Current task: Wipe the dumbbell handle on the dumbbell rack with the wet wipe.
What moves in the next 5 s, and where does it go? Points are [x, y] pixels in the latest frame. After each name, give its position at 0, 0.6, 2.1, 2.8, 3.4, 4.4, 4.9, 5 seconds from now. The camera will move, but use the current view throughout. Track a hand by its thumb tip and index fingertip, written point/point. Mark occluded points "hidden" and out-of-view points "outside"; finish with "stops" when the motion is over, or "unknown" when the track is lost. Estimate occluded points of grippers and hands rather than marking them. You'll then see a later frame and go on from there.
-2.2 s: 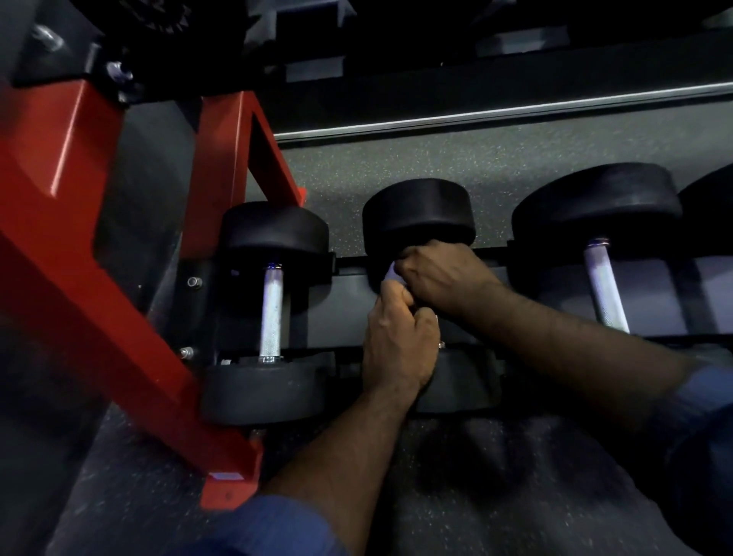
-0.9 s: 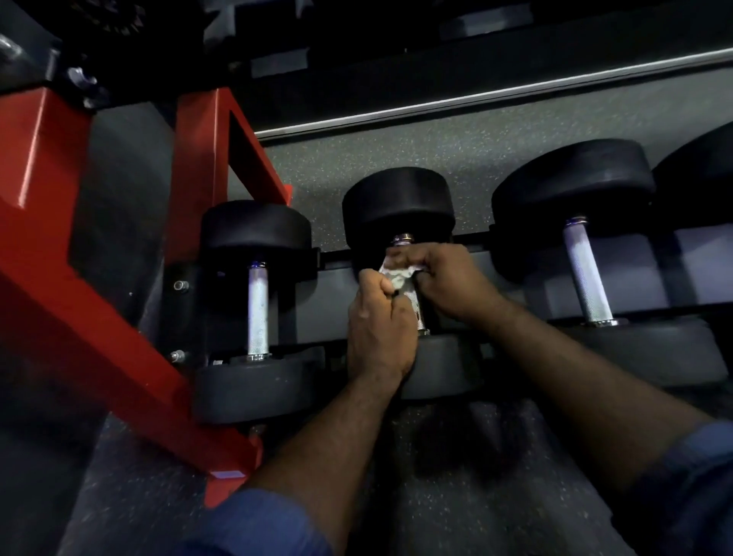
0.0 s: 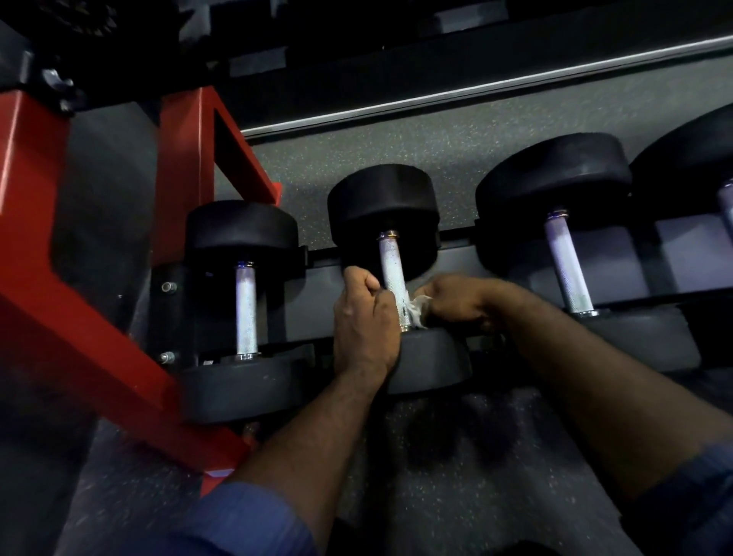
crumpled white wet wipe: [418, 310] [415, 317] [377, 290] [405, 282] [427, 275] [412, 310] [488, 269] [540, 249]
left hand: [376, 293]/[374, 288] [360, 262]/[366, 284] [338, 268]/[347, 279] [339, 267]/[349, 280] [343, 267]/[353, 281] [353, 266]/[362, 286] [420, 284]/[410, 269] [451, 261]/[443, 244]
right hand: [422, 316]/[421, 319] [435, 312]/[431, 327] [375, 285]/[389, 285] [356, 260]/[360, 261] [424, 266]/[422, 265] [419, 310]/[427, 312] [470, 280]/[482, 279] [517, 257]/[527, 256]

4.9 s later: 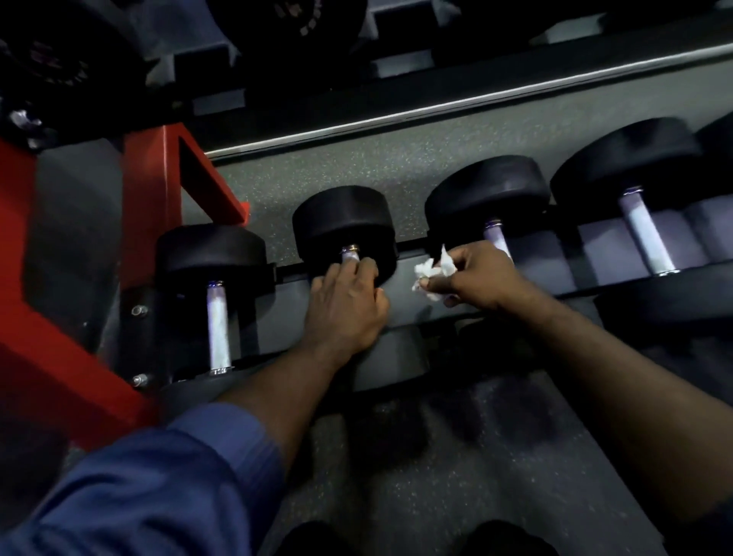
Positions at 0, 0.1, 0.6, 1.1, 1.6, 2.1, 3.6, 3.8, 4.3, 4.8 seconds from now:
crumpled white wet wipe: [435, 274] [476, 255] [521, 223] [515, 223] [512, 230] [506, 235] [474, 246] [467, 253] [483, 244] [514, 231]
left hand: [379, 291]/[370, 278] [404, 270]/[397, 254] [525, 149]/[514, 158] [530, 145]/[505, 173] [525, 145]/[508, 163] [522, 149]/[502, 175] [519, 147]/[505, 160] [519, 147]/[504, 161] [511, 154]/[502, 171] [511, 151]/[499, 169]
right hand: [421, 285]/[431, 283] [458, 263]/[466, 261] [506, 220]/[507, 236] [511, 222]/[517, 234] [513, 232]/[517, 248] [504, 236]/[509, 247] [496, 246]/[475, 241] [488, 255]/[473, 252] [503, 247]/[487, 238] [510, 237]/[510, 224]

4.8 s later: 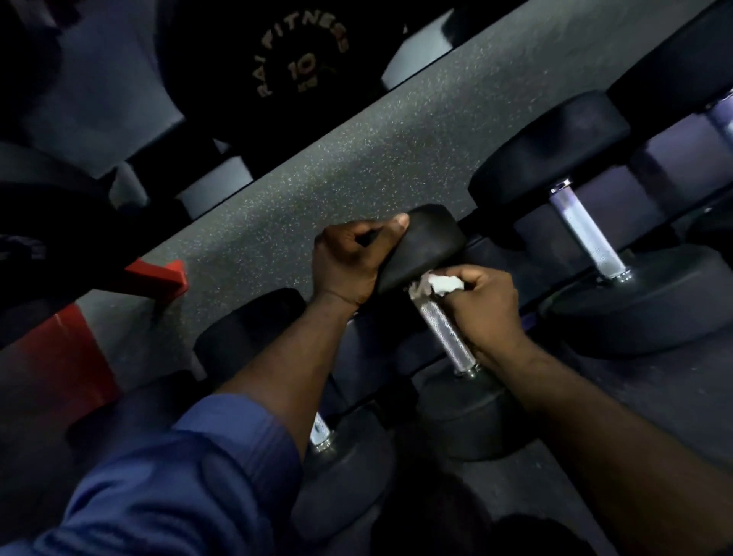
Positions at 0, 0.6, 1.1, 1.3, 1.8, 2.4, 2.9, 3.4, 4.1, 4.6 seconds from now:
crumpled white wet wipe: [438, 285] [439, 280] [408, 327] [427, 357] [425, 356] [457, 367] [477, 345] [465, 354] [422, 369] [418, 376]
left hand: [399, 213]/[396, 226] [393, 220]/[389, 236] [373, 303]/[340, 285] [384, 329]/[361, 317] [422, 353]/[409, 329] [408, 348]/[404, 327] [418, 364]/[422, 357] [414, 362]/[422, 355] [413, 358]/[419, 345] [402, 350]/[411, 348]
right hand: [435, 293]/[431, 279] [435, 298]/[441, 311] [422, 337]/[413, 311] [442, 366]/[437, 346] [429, 355]/[440, 328] [473, 384]/[458, 367] [507, 349]/[507, 350] [505, 374]/[507, 365] [419, 391]/[449, 345] [424, 390]/[438, 366]

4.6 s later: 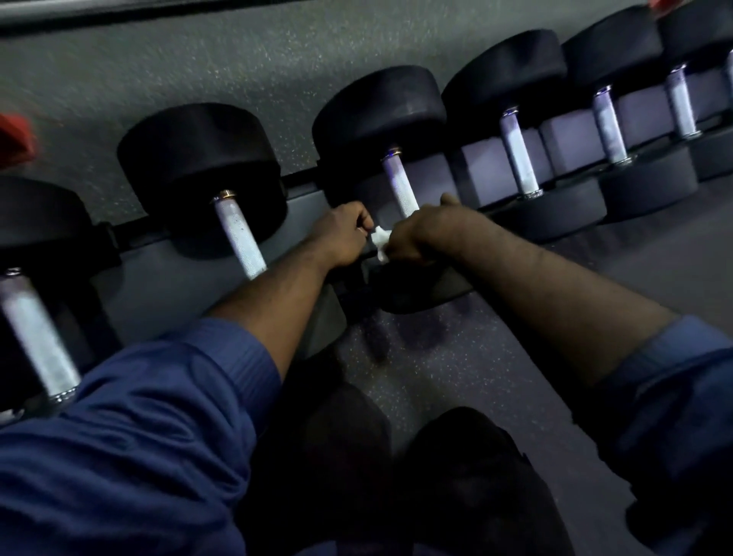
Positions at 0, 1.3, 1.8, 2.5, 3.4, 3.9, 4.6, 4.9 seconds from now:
crumpled white wet wipe: [380, 242] [439, 225] [490, 198] [562, 118] [522, 115] [512, 122] [518, 114] [512, 120]
left hand: [357, 230]/[367, 230] [395, 188]/[406, 189] [466, 163]/[476, 161] [575, 47]/[572, 58] [563, 49]/[564, 58] [568, 49]/[569, 59] [572, 44]/[573, 55] [572, 47]/[574, 55]
right hand: [390, 248]/[397, 239] [443, 225]/[433, 231] [476, 192]/[481, 196] [569, 103]/[566, 96] [528, 112]/[522, 114] [522, 112]/[517, 128] [520, 125]/[536, 119] [521, 125]/[522, 128]

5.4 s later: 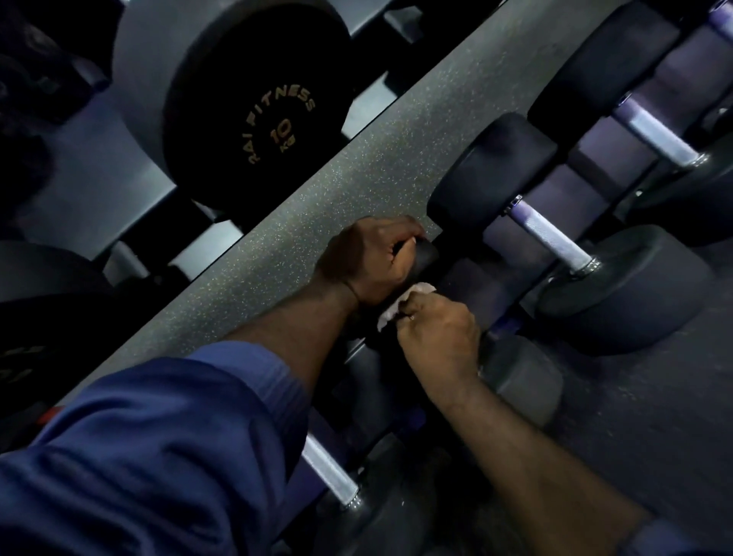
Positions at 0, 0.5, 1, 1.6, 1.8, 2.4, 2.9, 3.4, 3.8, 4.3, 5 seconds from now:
crumpled white wet wipe: [403, 303] [397, 321] [403, 308] [409, 320] [411, 327] [412, 327] [430, 348] [441, 356] [459, 369] [466, 367] [448, 363]
left hand: [408, 240]/[420, 236] [411, 241]/[421, 234] [409, 241]/[419, 237] [410, 242]/[419, 234] [410, 242]/[419, 234] [410, 240]/[420, 234] [411, 240]/[419, 234] [411, 241]/[419, 236] [424, 248]/[415, 243] stops
right hand: [406, 318]/[402, 316] [416, 306]/[406, 305] [402, 313]/[400, 310] [423, 332]/[441, 333] [423, 330]/[442, 322] [417, 331]/[421, 322] [428, 337]/[438, 334] [438, 352]/[455, 339] [471, 359]/[470, 345] [500, 355]/[493, 353] [444, 395]/[462, 350]

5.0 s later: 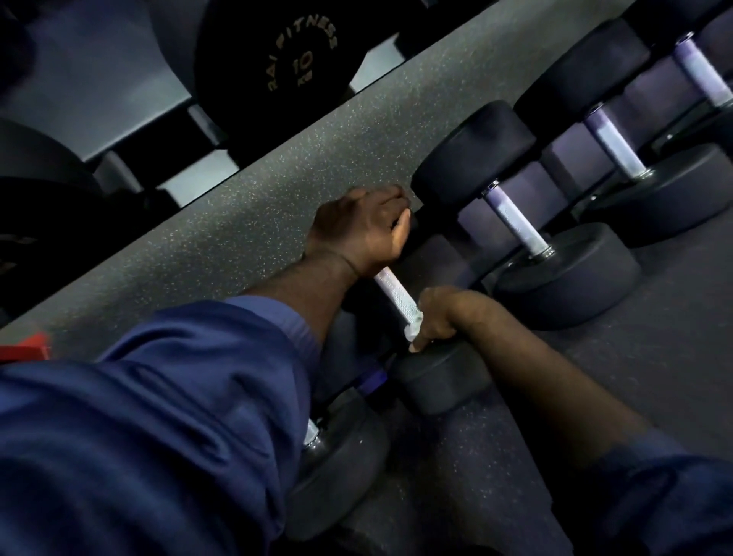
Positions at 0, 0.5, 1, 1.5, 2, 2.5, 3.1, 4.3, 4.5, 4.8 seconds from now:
crumpled white wet wipe: [413, 326] [416, 334] [411, 329] [426, 318] [394, 354] [414, 343] [429, 305] [387, 296] [409, 329] [397, 325]
right hand: [408, 353]/[427, 316] [427, 327]/[438, 327] [413, 352]/[433, 304] [438, 334]/[440, 303] [393, 346]/[397, 327] [436, 344]/[440, 334] [446, 311]/[445, 314] [390, 291]/[382, 295] [421, 328]/[410, 320] [404, 327]/[410, 319]

